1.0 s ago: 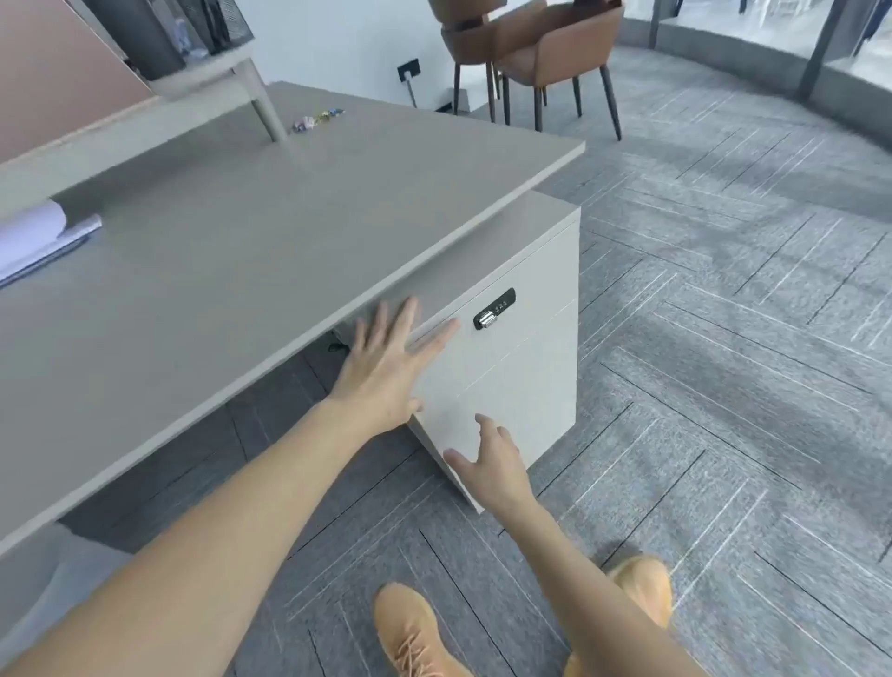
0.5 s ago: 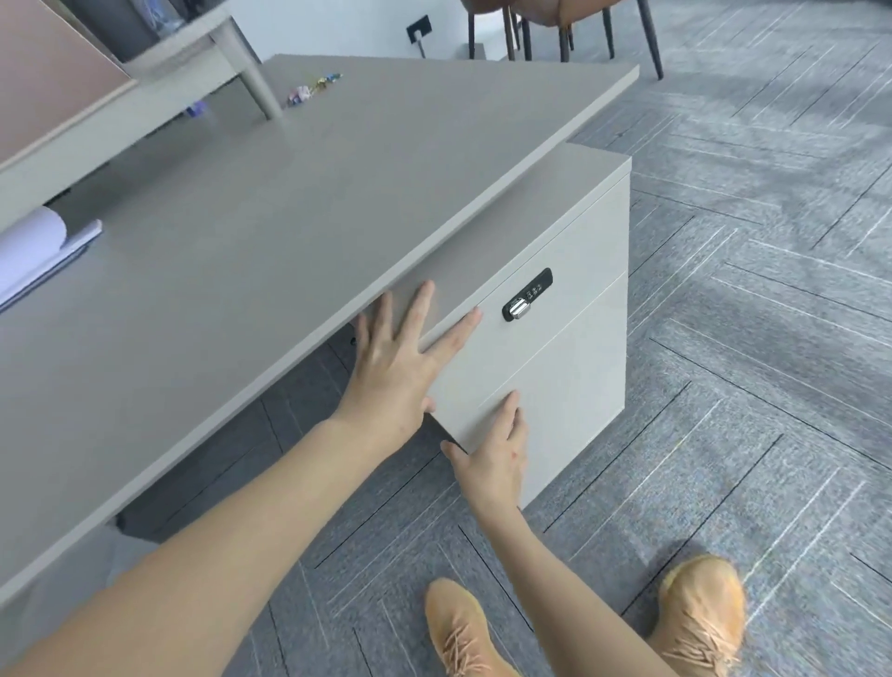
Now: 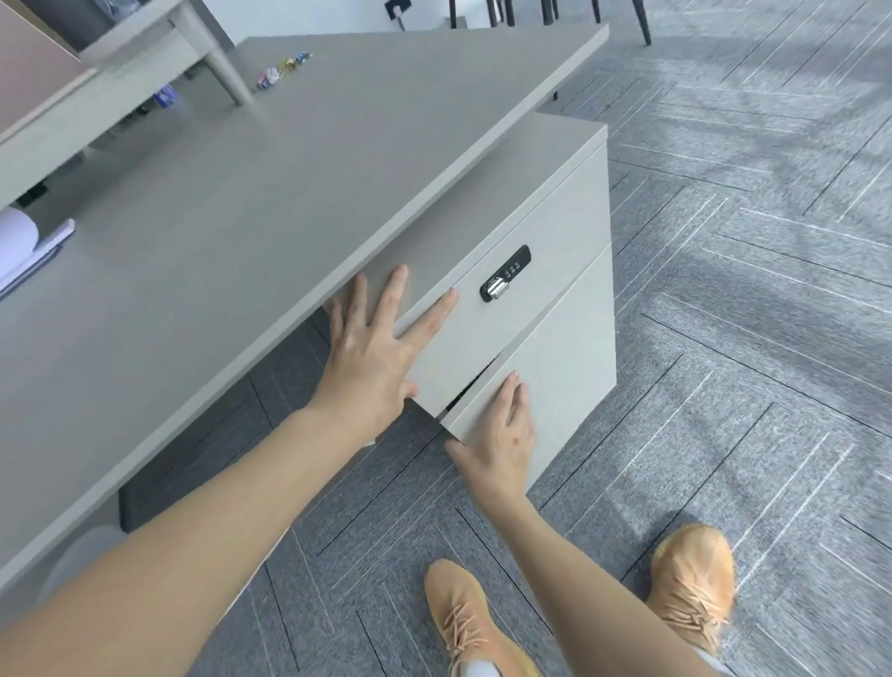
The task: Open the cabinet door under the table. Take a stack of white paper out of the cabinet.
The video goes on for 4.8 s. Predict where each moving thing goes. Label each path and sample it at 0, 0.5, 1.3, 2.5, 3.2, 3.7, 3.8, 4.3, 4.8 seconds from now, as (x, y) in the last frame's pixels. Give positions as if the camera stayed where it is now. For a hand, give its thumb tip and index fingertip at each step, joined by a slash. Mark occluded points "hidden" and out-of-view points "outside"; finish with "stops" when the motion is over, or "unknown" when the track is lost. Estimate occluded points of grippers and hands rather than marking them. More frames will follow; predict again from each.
gray cabinet door: (551, 363) (594, 377) (666, 358) (754, 341) stops
stack of white paper: hidden (512, 400) (512, 400) (512, 400) (513, 377) (509, 381) (510, 381) (538, 401) (575, 430)
left hand: (408, 386)/(446, 290) (407, 388)/(446, 289) (406, 383)/(446, 286) (538, 447)/(525, 435) (535, 436)/(524, 445) (523, 428)/(522, 438) (525, 430)/(522, 441) (556, 459)/(541, 470) (574, 467)/(572, 471)
right hand: (448, 443)/(518, 377) (562, 503)/(588, 455) (773, 434)/(820, 383) (603, 441)/(607, 409) (556, 396)/(565, 383) (553, 377)/(564, 370) (557, 380)/(565, 377) (594, 401)/(594, 396) (639, 432)/(639, 434)

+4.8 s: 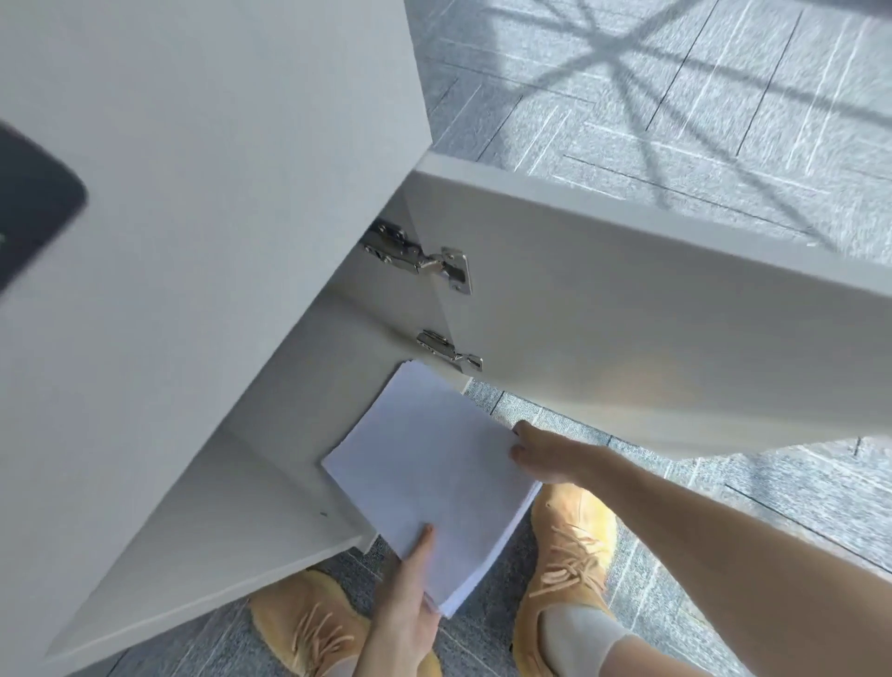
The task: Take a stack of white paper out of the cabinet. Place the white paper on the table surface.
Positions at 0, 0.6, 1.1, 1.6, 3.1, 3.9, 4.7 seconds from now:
stack of white paper: (432, 477) outside hidden hidden hidden hidden hidden
left hand: (438, 527)/(437, 523) outside unknown
right hand: (518, 448)/(517, 445) outside unknown

